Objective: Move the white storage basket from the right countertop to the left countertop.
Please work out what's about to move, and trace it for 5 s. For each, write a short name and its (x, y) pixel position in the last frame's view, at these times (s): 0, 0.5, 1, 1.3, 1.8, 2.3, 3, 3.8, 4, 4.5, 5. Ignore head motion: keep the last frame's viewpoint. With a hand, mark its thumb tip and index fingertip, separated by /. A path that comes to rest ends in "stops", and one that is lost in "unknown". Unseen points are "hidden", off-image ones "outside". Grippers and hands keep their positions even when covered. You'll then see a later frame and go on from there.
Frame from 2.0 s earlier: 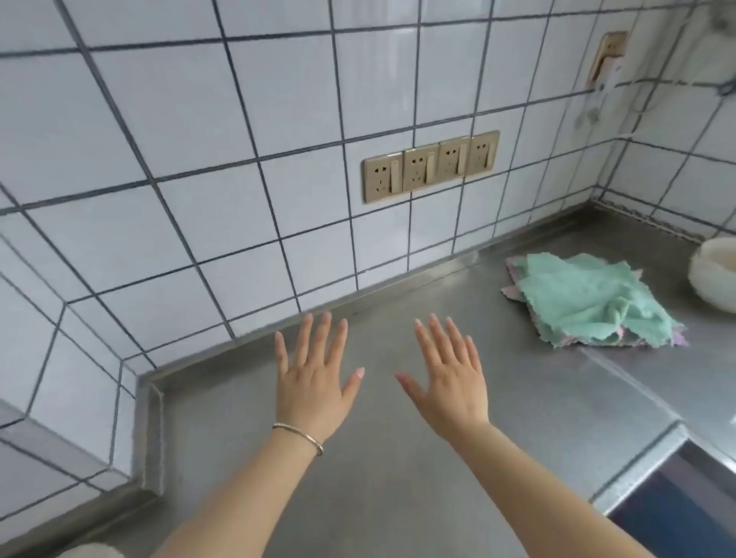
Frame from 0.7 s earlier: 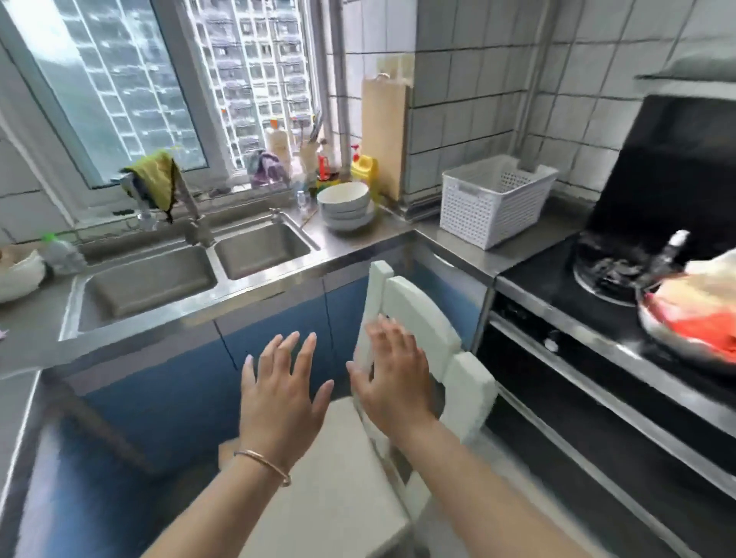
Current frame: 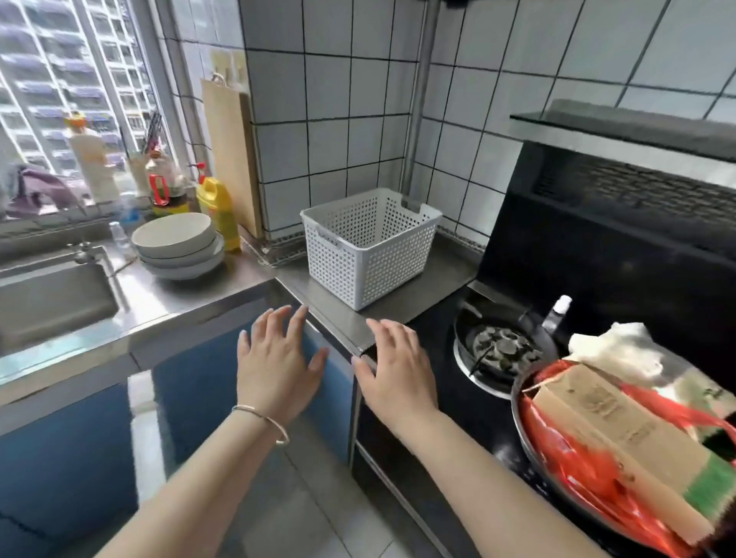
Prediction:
white perforated storage basket: (370, 245) (370, 245) (368, 248) (371, 252) (317, 201) outside hidden hidden hidden hidden hidden
left hand: (324, 343)/(302, 300) (353, 205)/(353, 206) (328, 223)/(318, 227) (322, 228)/(321, 235) (234, 167)/(237, 179) unknown
right hand: (354, 351)/(368, 314) (408, 200)/(408, 194) (413, 196)/(417, 192) (408, 192)/(416, 203) (378, 143)/(381, 164) (98, 121)/(123, 162) unknown

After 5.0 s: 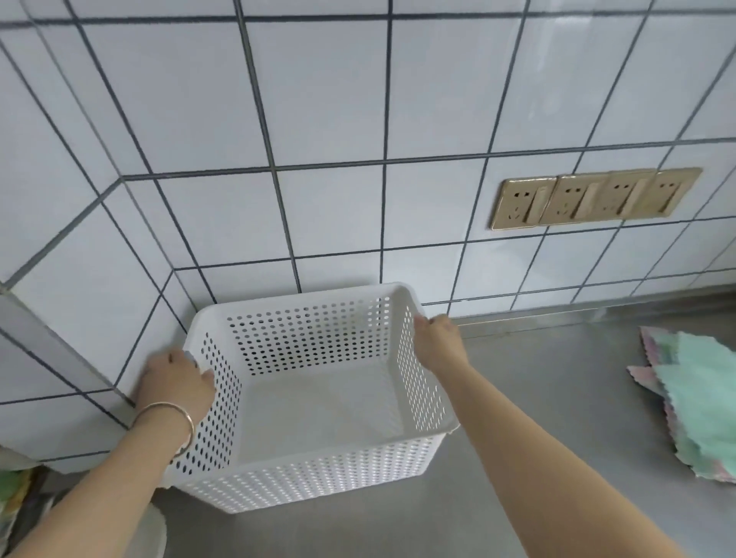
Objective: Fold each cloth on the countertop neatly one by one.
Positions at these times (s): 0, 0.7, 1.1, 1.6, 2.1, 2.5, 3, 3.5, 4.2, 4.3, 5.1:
white perforated storage basket: (313, 397) (318, 441) stops
green and pink cloth: (704, 400) (704, 400) outside outside (607, 426) (595, 477) outside (556, 549) (540, 519) (539, 519) (546, 530)
left hand: (203, 367)/(182, 365) outside outside (728, 480)/outside (578, 433)/(602, 456) outside outside outside (469, 506)/(449, 510) (468, 506)/(450, 512) outside/(592, 532)
right hand: (423, 319)/(430, 325) outside outside outside outside outside outside outside (659, 533)/(653, 526) (659, 534)/(653, 527) outside

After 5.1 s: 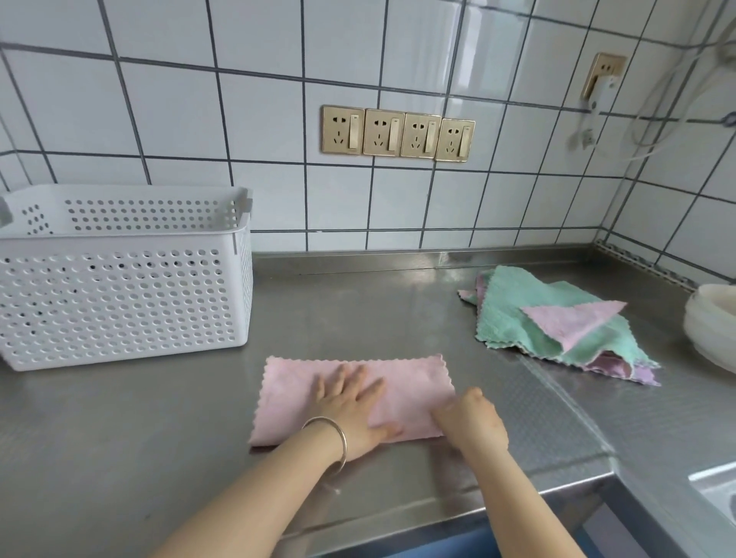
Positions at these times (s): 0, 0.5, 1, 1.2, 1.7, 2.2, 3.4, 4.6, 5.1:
green and pink cloth: (357, 398) (328, 392) (306, 394) (305, 395) (307, 397) (308, 337) (305, 309) stops
green and pink cloth: (558, 320) (558, 320) (558, 320) (558, 320) (558, 320) (558, 320) (558, 320) (390, 291) (348, 355)
left hand: (397, 423)/(382, 375) (366, 363)/(358, 384) (281, 367)/(284, 376) (278, 375)/(274, 364) (308, 411)/(296, 369) (311, 367)/(304, 338) (476, 335)/(475, 319) (323, 206)/(308, 206) (261, 389)/(247, 387)
right hand: (452, 411)/(466, 404) (364, 402)/(351, 394) (352, 434)/(328, 391) (348, 412)/(321, 374) (305, 462)/(326, 435) (315, 364)/(323, 341) (559, 355)/(535, 341) (449, 233)/(459, 236) (445, 375)/(451, 371)

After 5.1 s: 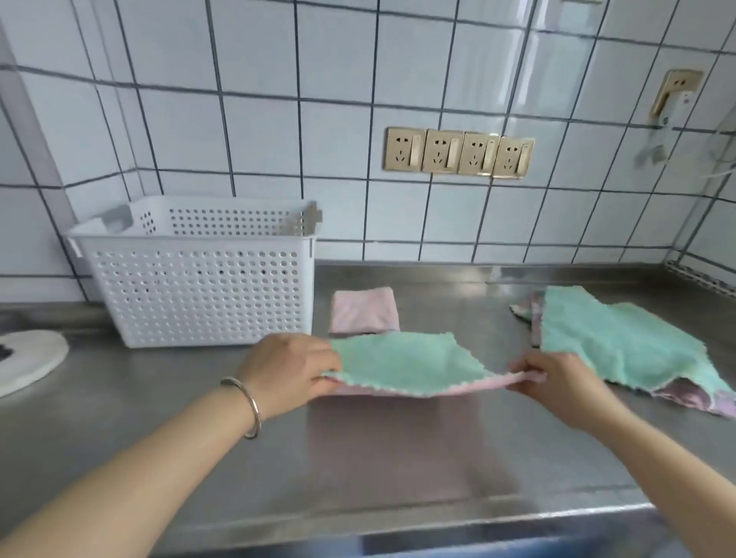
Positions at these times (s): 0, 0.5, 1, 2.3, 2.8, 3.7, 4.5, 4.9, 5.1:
green and pink cloth: (408, 365) (409, 430) (404, 433) (391, 425) (371, 414) (343, 419) (451, 379) (441, 321) (435, 315)
left hand: (337, 385)/(322, 384) (333, 492)/(325, 501) (336, 400)/(325, 406) (445, 456)/(433, 405) (393, 375)/(399, 394) (315, 401)/(300, 370) (451, 415)/(451, 378) (443, 344)/(443, 323) (437, 334)/(436, 316)
right hand: (507, 390)/(515, 386) (529, 493)/(541, 507) (491, 406)/(506, 420) (493, 452)/(503, 464) (390, 416)/(383, 415) (363, 462)/(345, 407) (464, 421)/(456, 380) (441, 342)/(446, 327) (437, 336)/(441, 320)

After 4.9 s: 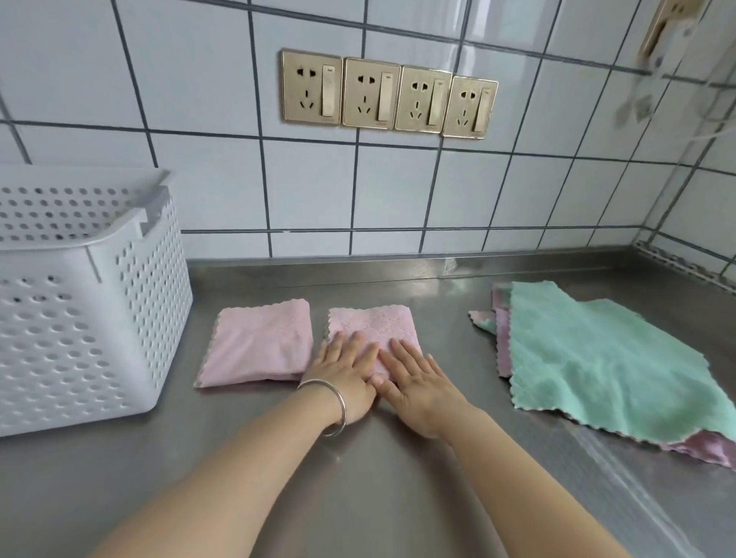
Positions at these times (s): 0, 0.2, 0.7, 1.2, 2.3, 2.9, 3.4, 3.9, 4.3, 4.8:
green and pink cloth: (609, 362) (609, 362) (609, 362) (620, 359) (311, 300) (271, 530) outside (294, 555) (292, 510) (292, 503)
left hand: (375, 370)/(376, 336) (368, 353)/(368, 324) (476, 379)/(471, 347) (558, 380)/(566, 385) (135, 110)/(151, 129) outside outside (90, 543)/outside (121, 471)/(108, 497) (134, 464)/(131, 470)
right hand: (368, 375)/(380, 342) (367, 358)/(374, 330) (521, 423)/(523, 387) (595, 396)/(593, 386) (464, 194)/(488, 226) outside outside (426, 486)/(450, 520) (403, 441)/(414, 483) (397, 434)/(403, 461)

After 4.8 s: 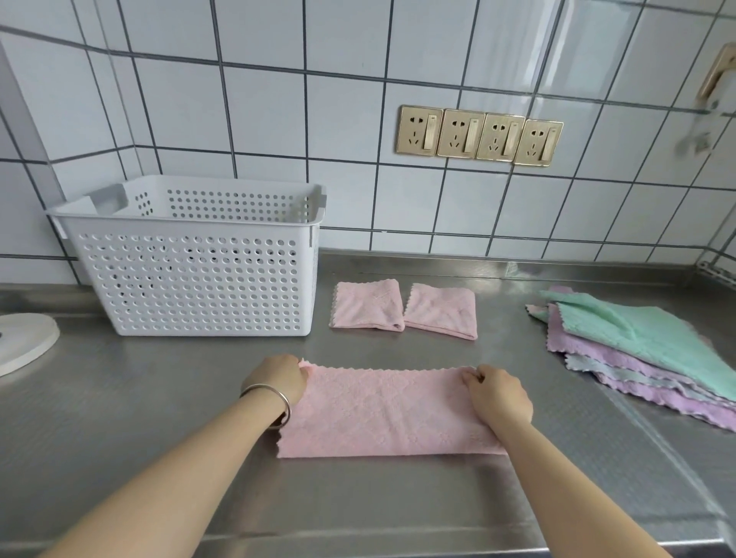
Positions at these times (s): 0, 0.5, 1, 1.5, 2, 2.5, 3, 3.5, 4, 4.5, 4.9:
green and pink cloth: (391, 411) (395, 409) (391, 410) (361, 403) (337, 403) (332, 408) (351, 400) (370, 282) (368, 294) (363, 288) (369, 294)
left hand: (305, 362)/(296, 369) (381, 387)/(375, 350) (432, 441)/(419, 384) (375, 351)/(381, 365) (296, 373)/(303, 343) (300, 391)/(285, 366) (314, 387)/(299, 404) (346, 285)/(351, 275) (347, 301)/(342, 295) (363, 296)/(351, 276) (513, 332)/(517, 316)
right hand: (470, 370)/(472, 389) (477, 381)/(506, 382) (493, 428)/(501, 444) (395, 413)/(389, 372) (383, 423)/(356, 376) (356, 430)/(353, 402) (394, 397)/(405, 414) (401, 285)/(404, 299) (395, 300)/(403, 310) (407, 296)/(407, 302) (590, 341)/(584, 339)

